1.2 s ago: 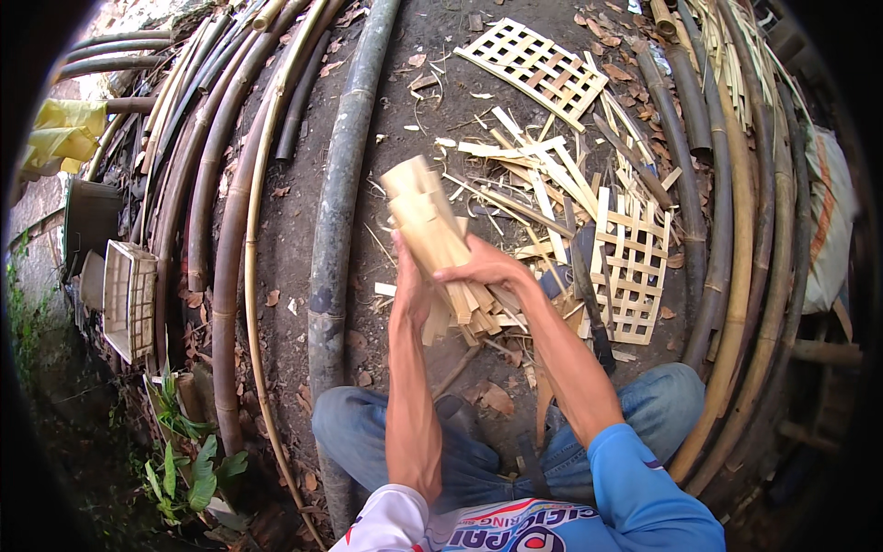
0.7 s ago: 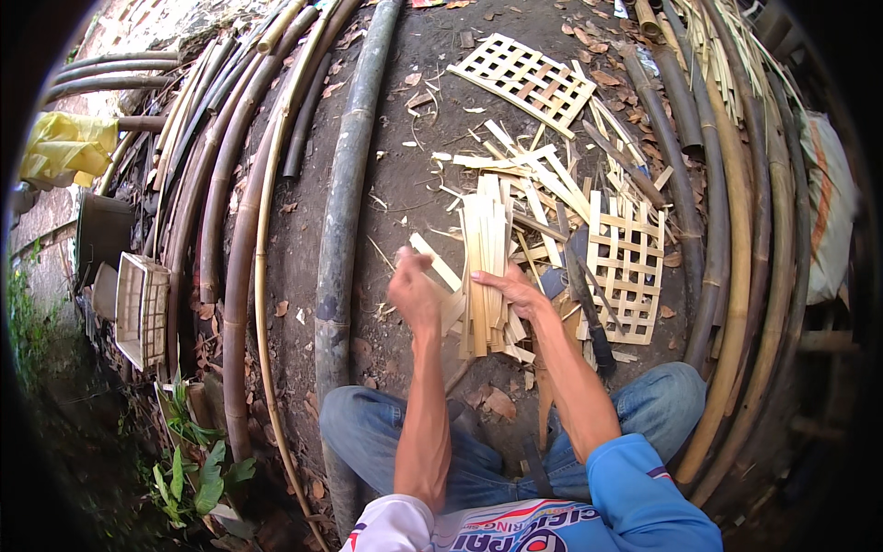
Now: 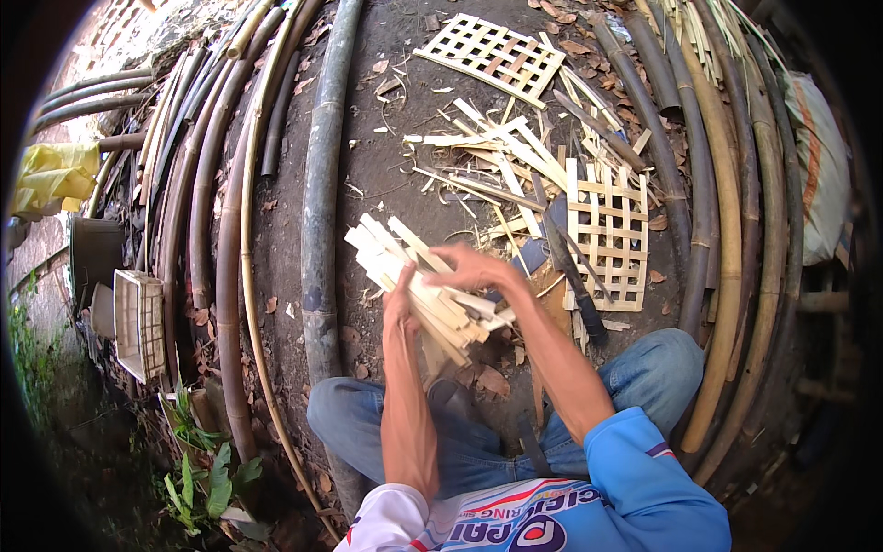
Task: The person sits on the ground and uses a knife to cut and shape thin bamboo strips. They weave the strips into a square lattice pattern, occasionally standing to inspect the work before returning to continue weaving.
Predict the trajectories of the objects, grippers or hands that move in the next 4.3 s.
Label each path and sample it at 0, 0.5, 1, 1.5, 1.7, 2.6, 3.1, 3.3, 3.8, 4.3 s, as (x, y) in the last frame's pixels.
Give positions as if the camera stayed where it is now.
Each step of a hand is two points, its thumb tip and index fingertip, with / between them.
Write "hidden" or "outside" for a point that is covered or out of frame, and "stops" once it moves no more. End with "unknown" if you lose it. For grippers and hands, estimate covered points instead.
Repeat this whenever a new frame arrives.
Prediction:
bundle of flat bamboo strips: (421, 287) (387, 289) (293, 260) (307, 278) (306, 277) (344, 257) (355, 251) (359, 249) (350, 253) (350, 253)
thin bamboo strip: hidden (495, 258) (448, 215) (437, 288) (437, 290) (481, 183) (543, 166) (528, 177) (541, 131) (520, 164)
pale flat bamboo strip: (411, 250) (411, 250) (411, 250) (411, 250) (407, 250) (478, 178) (544, 165) (530, 175) (542, 130) (520, 163)
left hand: (405, 270)/(409, 270) (363, 272)/(374, 269) (309, 242)/(284, 244) (288, 250)/(299, 249) (291, 247)/(297, 247) (337, 229)/(333, 229) (341, 220)/(350, 218) (343, 220)/(351, 219) (336, 227)/(341, 226) (334, 227)/(342, 225)
right hand: (422, 290)/(433, 256) (511, 233)/(517, 239) (473, 245)/(476, 238) (438, 280)/(443, 267) (439, 277)/(441, 269) (510, 203)/(512, 192) (541, 191)/(555, 197) (528, 205)/(544, 202) (540, 159)/(547, 166) (516, 192)/(523, 188)

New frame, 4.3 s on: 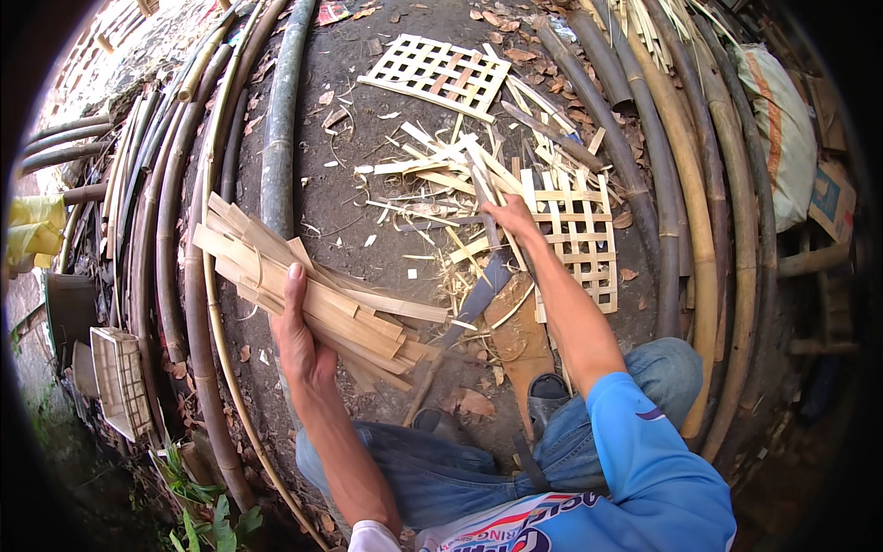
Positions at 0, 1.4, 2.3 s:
thin bamboo strip: (481, 179) (455, 186) (514, 102)
pale flat bamboo strip: (481, 179) (455, 187) (514, 101)
right hand: (480, 209)/(486, 204) (479, 212)/(476, 202) (510, 142)/(513, 136)

